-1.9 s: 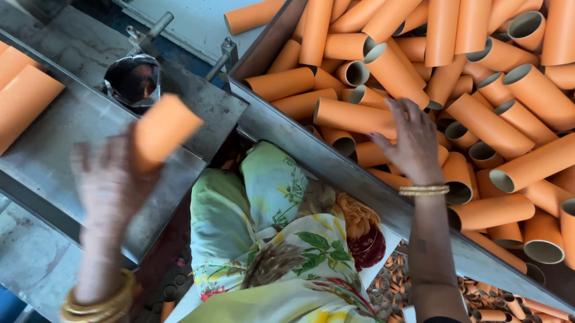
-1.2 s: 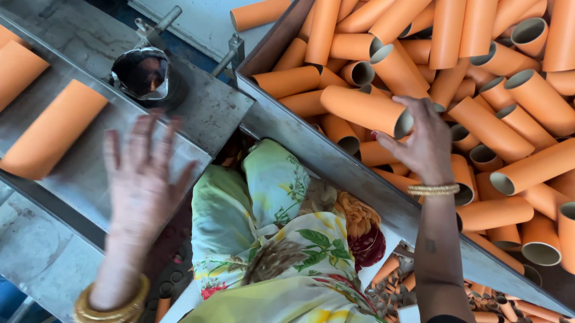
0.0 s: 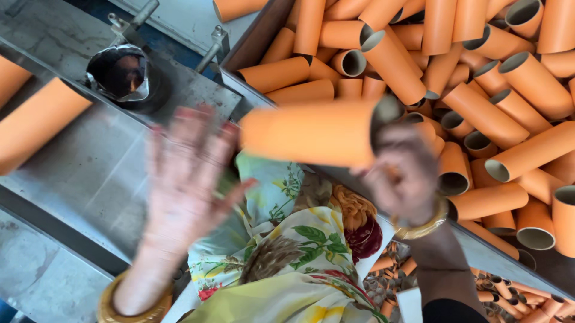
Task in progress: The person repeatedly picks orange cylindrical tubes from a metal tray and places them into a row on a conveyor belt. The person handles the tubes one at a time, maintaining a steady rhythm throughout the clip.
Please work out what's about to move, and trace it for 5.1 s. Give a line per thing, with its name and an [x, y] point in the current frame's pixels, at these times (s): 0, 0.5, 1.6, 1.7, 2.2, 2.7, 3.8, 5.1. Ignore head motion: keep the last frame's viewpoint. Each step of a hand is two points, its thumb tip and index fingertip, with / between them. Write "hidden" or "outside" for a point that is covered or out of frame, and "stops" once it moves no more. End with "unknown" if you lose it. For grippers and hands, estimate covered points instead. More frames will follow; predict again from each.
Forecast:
orange cardboard tube: [314, 133] [72, 120] [2, 106] [2, 106] [2, 106] [2, 106] [2, 106] hidden
orange cardboard tube: [384, 141] [396, 140] [87, 127] [75, 123] [67, 137] outside outside hidden
orange cardboard tube: hidden hidden hidden hidden hidden [373, 90] [47, 133] outside
orange cardboard tube: hidden hidden hidden hidden hidden [383, 111] [7, 178] outside
left hand: [237, 186]/[212, 130] [97, 158]/[53, 123] [101, 165]/[51, 128] [91, 163]/[41, 131] [84, 163]/[41, 142] [77, 158]/[10, 138] [103, 170]/[35, 135] [21, 151]/outside
right hand: [362, 159]/[370, 154] [421, 130]/[437, 111] [367, 98]/[368, 72] [366, 96]/[367, 71] [365, 96]/[362, 72] [402, 94]/[409, 84] [142, 159]/[115, 124] [299, 23]/[300, 14]

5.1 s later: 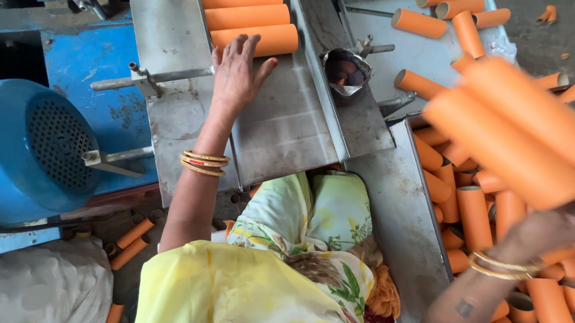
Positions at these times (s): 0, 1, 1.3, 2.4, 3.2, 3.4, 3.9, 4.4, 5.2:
orange cardboard tube: [256, 41] outside outside outside outside hidden hidden hidden hidden
orange cardboard tube: [526, 103] [280, 48] [280, 35] outside outside outside hidden hidden hidden
orange cardboard tube: [499, 148] [292, 72] [295, 61] [343, 23] [343, 23] [343, 23] [343, 23] hidden hidden
orange cardboard tube: hidden [509, 149] [498, 159] [354, 127] [279, 56] [280, 31] stops
orange cardboard tube: hidden [508, 127] [508, 127] [508, 127] [500, 134] [509, 141] [293, 72] [275, 61] [258, 22]
orange cardboard tube: [425, 154] [425, 154] [425, 154] [425, 154] [425, 154] [425, 154] [425, 154] [426, 160] [292, 72]
orange cardboard tube: [436, 187] [436, 187] [436, 187] [436, 187] [436, 187] [436, 187] [436, 187] [425, 185] [294, 109]
left hand: [274, 62]/[256, 36] [274, 93]/[267, 48] [276, 89]/[266, 48] [311, 138]/[341, 103] [271, 88]/[272, 54] [319, 128]/[332, 76] [279, 97]/[293, 52] [259, 79]/[261, 50] [291, 82]/[278, 38]
right hand: [541, 162]/[551, 159] [459, 138]/[470, 126] [463, 190]/[502, 171] [424, 156]/[433, 134] [478, 180]/[484, 163] [517, 168]/[527, 157] [446, 164]/[461, 151] [446, 172]/[460, 158] [331, 89]/[334, 74]

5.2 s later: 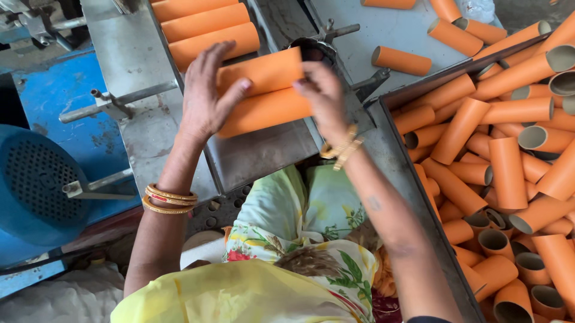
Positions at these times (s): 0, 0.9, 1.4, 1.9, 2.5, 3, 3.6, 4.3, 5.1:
orange cardboard tube: [256, 74] [234, 63] [233, 62] [218, 28] [218, 28] [218, 28] [218, 28] [218, 28] hidden
orange cardboard tube: [265, 111] [255, 86] [254, 84] [235, 64] [228, 44] stops
orange cardboard tube: hidden hidden [477, 155] [500, 70] [246, 73] [258, 67] [262, 66] [329, 39] [329, 39]
orange cardboard tube: hidden hidden [455, 174] [459, 120] [258, 111] [268, 92] [271, 91] [362, 60] [362, 60]
orange cardboard tube: hidden hidden hidden hidden hidden [409, 123] [406, 130] [401, 129] [383, 106]
orange cardboard tube: hidden hidden hidden hidden hidden hidden hidden [512, 174] [453, 181]
left hand: [251, 86]/[229, 44] [250, 107]/[233, 66] [250, 104]/[230, 65] [238, 77]/[221, 54] [255, 118]/[236, 66] [247, 114]/[231, 72] [249, 114]/[232, 73] [335, 136]/[351, 97] [335, 146]/[346, 90]
right hand: [297, 84]/[298, 67] [474, 180]/[491, 172] [471, 163]/[475, 160] [517, 109]/[531, 105] [276, 84]/[279, 64] [440, 107]/[449, 93] [434, 142]/[435, 138] [437, 146]/[440, 139] [468, 188]/[488, 182]

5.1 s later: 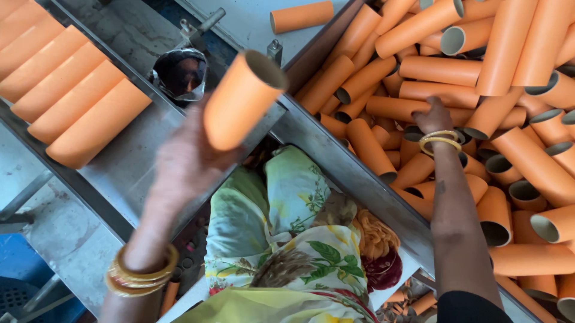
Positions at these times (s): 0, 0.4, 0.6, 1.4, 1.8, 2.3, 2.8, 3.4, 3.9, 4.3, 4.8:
orange cardboard tube: [243, 99] [124, 121] [115, 114] [74, 97] [74, 97] [74, 97] [74, 97] [74, 97] hidden hidden hidden
orange cardboard tube: [397, 109] [390, 60] [343, 55] [133, 128] [128, 124] [94, 100] stops
orange cardboard tube: [325, 85] [325, 85] [326, 84] [326, 82] [338, 66] [247, 117] [130, 133] [87, 107] stops
orange cardboard tube: hidden hidden hidden hidden hidden [360, 73] [367, 78] [364, 44] [179, 130] [133, 127] [131, 125]
orange cardboard tube: hidden hidden hidden hidden hidden hidden hidden hidden [343, 130] [376, 137] [370, 136]
left hand: [234, 152]/[207, 94] [114, 152]/[88, 126] [136, 138]/[99, 116] [135, 157]/[102, 121] [142, 148]/[104, 116] [238, 160]/[211, 102] [123, 172]/[88, 133] [190, 162]/[144, 112] [182, 163]/[153, 116] [129, 161]/[101, 133] [134, 152]/[100, 132]
right hand: [413, 110]/[429, 94] [410, 64]/[409, 50] [382, 68]/[383, 57] [333, 79]/[352, 46] [351, 63]/[355, 51] [291, 127]/[293, 116] [357, 100]/[344, 92] [405, 64]/[409, 61] [390, 160]/[378, 126] [403, 140]/[397, 128] [398, 137]/[395, 128]

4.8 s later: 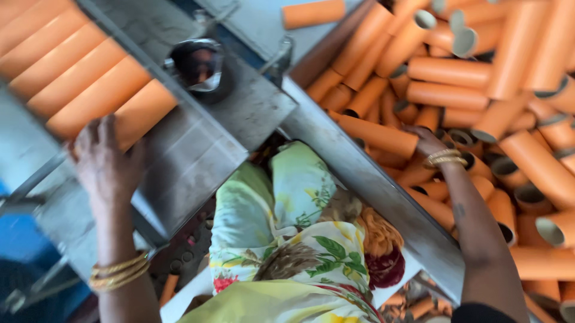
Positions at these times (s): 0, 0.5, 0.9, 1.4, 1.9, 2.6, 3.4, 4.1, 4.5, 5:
orange cardboard tube: [139, 115] [97, 108] [106, 104] [106, 104] hidden hidden hidden hidden hidden hidden
orange cardboard tube: [373, 135] [390, 72] [159, 152] [142, 111] [135, 115] [133, 107] [139, 105] [143, 105] [142, 106] [67, 44]
orange cardboard tube: hidden hidden [94, 133] [183, 124] [195, 130] [194, 128] [196, 126] [192, 124] [191, 124] [104, 45]
left hand: [142, 142]/[110, 121] [129, 136]/[92, 115] [41, 156]/[33, 128] [161, 166]/[122, 121] [155, 167]/[121, 132] [150, 162]/[121, 125] [151, 157]/[122, 123] [152, 156]/[121, 133] [147, 157]/[115, 136] [173, 165]/[142, 135]
right hand: [401, 137]/[398, 127] [415, 94]/[419, 75] [203, 128]/[191, 115] [301, 112]/[293, 94] outside [398, 150]/[395, 127] [534, 219]/[559, 219] [401, 129]/[405, 106] [470, 175]/[494, 165] [364, 123]/[376, 103]

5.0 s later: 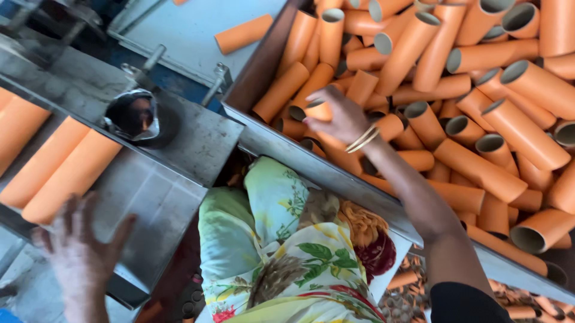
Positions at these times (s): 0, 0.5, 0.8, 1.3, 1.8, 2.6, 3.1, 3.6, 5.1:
orange cardboard tube: [325, 124] [205, 172] [81, 161] [43, 165] [4, 164] [4, 164] [4, 164] [4, 164] hidden
orange cardboard tube: hidden [330, 121] [330, 121] [329, 126] [170, 106] [66, 161] [69, 164] [65, 178] outside
orange cardboard tube: hidden [350, 142] [350, 142] [346, 147] [143, 171] [99, 183] [98, 184] [98, 187] [15, 176]
orange cardboard tube: hidden hidden hidden hidden hidden [305, 84] [308, 85] [310, 78] [56, 179]
orange cardboard tube: hidden hidden hidden hidden hidden hidden [323, 102] hidden [102, 182]
left hand: [133, 219]/[90, 200] [220, 196]/[169, 141] [105, 184]/[57, 147] [93, 194]/[54, 175] [144, 210]/[77, 180] [120, 208]/[50, 174] [116, 209]/[60, 187] [115, 204]/[57, 183] [110, 207]/[63, 187]
right hand: [310, 122]/[314, 100] [232, 184]/[217, 126] [319, 91]/[335, 52] [352, 107]/[343, 100] [247, 117]/[243, 106] [298, 123]/[294, 113] [298, 125]/[294, 116] [311, 89]/[311, 84] [287, 74]/[293, 49]

